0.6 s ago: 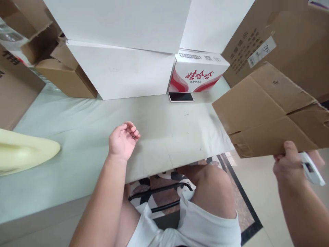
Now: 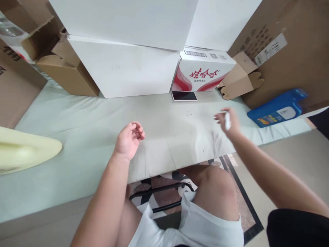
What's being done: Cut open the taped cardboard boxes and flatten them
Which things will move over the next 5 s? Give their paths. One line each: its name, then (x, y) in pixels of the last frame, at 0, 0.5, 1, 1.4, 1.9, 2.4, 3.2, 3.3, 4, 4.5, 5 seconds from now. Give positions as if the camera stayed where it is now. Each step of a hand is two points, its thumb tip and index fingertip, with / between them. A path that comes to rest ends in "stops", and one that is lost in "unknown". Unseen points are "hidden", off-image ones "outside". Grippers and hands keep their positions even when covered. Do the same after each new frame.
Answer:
small taped brown cardboard box: (64, 65) (64, 65) (64, 65) (64, 65) (64, 65) (64, 65) (64, 65) (64, 65) (53, 64) (52, 90) (55, 94)
white utility knife: (228, 120) (158, 126) (162, 135) (161, 136) (160, 138) (159, 133) (160, 138) stops
left hand: (137, 125)/(138, 127) (156, 138)/(158, 139) (157, 145)/(158, 141) (156, 146)/(156, 140) (155, 146)/(153, 140) (156, 144)/(154, 136) (156, 146)/(157, 144) (145, 138)/(147, 139) (80, 75)/(70, 65) (81, 119)/(61, 99) (96, 133)/(78, 113)
right hand: (217, 113)/(221, 111) (168, 139)/(166, 119) (194, 213)/(191, 219) (184, 220)/(179, 223) (179, 197)/(177, 200) (177, 185)/(173, 189) (158, 144)/(155, 141) (159, 144)/(154, 142) (159, 145)/(154, 142) (160, 143)/(153, 139) (159, 142)/(153, 139)

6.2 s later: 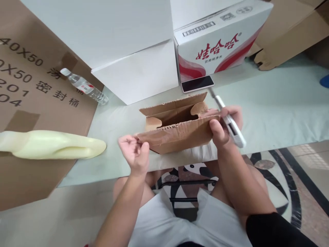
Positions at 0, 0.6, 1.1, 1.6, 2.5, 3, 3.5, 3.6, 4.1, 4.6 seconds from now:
small taped brown cardboard box: (177, 127) (194, 121) (170, 116) (220, 131) (197, 135) stops
white utility knife: (230, 123) (229, 118) (206, 129) (231, 136) (232, 144) (227, 147) (218, 145) (217, 144) (214, 144) (221, 145)
left hand: (147, 142)/(136, 138) (163, 126)/(164, 120) (143, 142)/(138, 130) unknown
right hand: (207, 120)/(217, 116) (213, 117)/(221, 111) (195, 132)/(198, 124) (214, 145)/(217, 134) (211, 141)/(203, 124) (206, 141)/(201, 133) (200, 144)/(196, 135) (200, 143)/(195, 135) (199, 143)/(196, 136) (202, 142)/(205, 141)

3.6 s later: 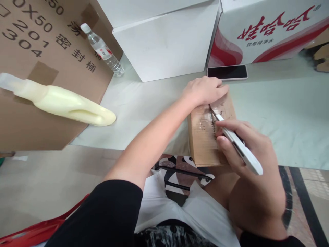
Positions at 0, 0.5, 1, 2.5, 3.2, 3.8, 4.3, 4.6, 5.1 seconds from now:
white utility knife: (238, 143) (233, 143) (242, 146) (242, 146) (243, 144) (242, 145) (241, 145) (242, 144) (245, 145)
right hand: (216, 138)/(213, 127) (214, 137)/(212, 129) (219, 137)/(222, 136) (218, 138)/(222, 138) (220, 138)/(223, 138) (219, 137)/(222, 137) (221, 136)/(220, 136) (222, 136)/(221, 137) (223, 133)/(222, 135)

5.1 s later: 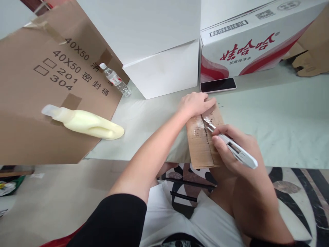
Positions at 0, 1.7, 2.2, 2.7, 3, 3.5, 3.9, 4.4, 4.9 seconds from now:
small taped brown cardboard box: (205, 135) (190, 115) (191, 107) (195, 108) (196, 108) (196, 108) (187, 101) (192, 100) (217, 109)
white utility knife: (232, 145) (225, 136) (225, 129) (232, 128) (233, 129) (234, 129) (231, 128) (274, 135) (252, 159)
left hand: (214, 99)/(205, 108) (172, 140)/(165, 118) (172, 129)/(169, 116) (176, 129)/(175, 119) (176, 130)/(171, 120) (177, 133)/(176, 122) (175, 141)/(169, 127) (178, 143)/(175, 141) (184, 149)/(187, 152)
right hand: (213, 136)/(213, 139) (208, 133)/(217, 126) (203, 129)/(224, 127) (221, 121)/(231, 126) (222, 121)/(232, 126) (222, 121)/(233, 125) (217, 122)/(229, 126) (282, 124)/(269, 122) (228, 151)/(236, 142)

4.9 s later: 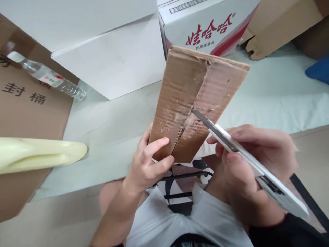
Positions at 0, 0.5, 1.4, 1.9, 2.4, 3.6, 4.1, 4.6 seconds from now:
small taped brown cardboard box: (194, 103) (191, 104) (188, 105) (184, 105) (190, 107) (160, 115) (142, 117) (148, 111)
white utility knife: (252, 165) (238, 167) (229, 164) (222, 157) (230, 165) (204, 126) (187, 140) (198, 129)
right hand: (221, 157)/(227, 144) (206, 155)/(210, 152) (205, 155)/(208, 151) (200, 149)/(204, 147) (201, 147)/(203, 145) (187, 122)/(192, 121) (167, 145)/(180, 132) (181, 130)/(192, 124)

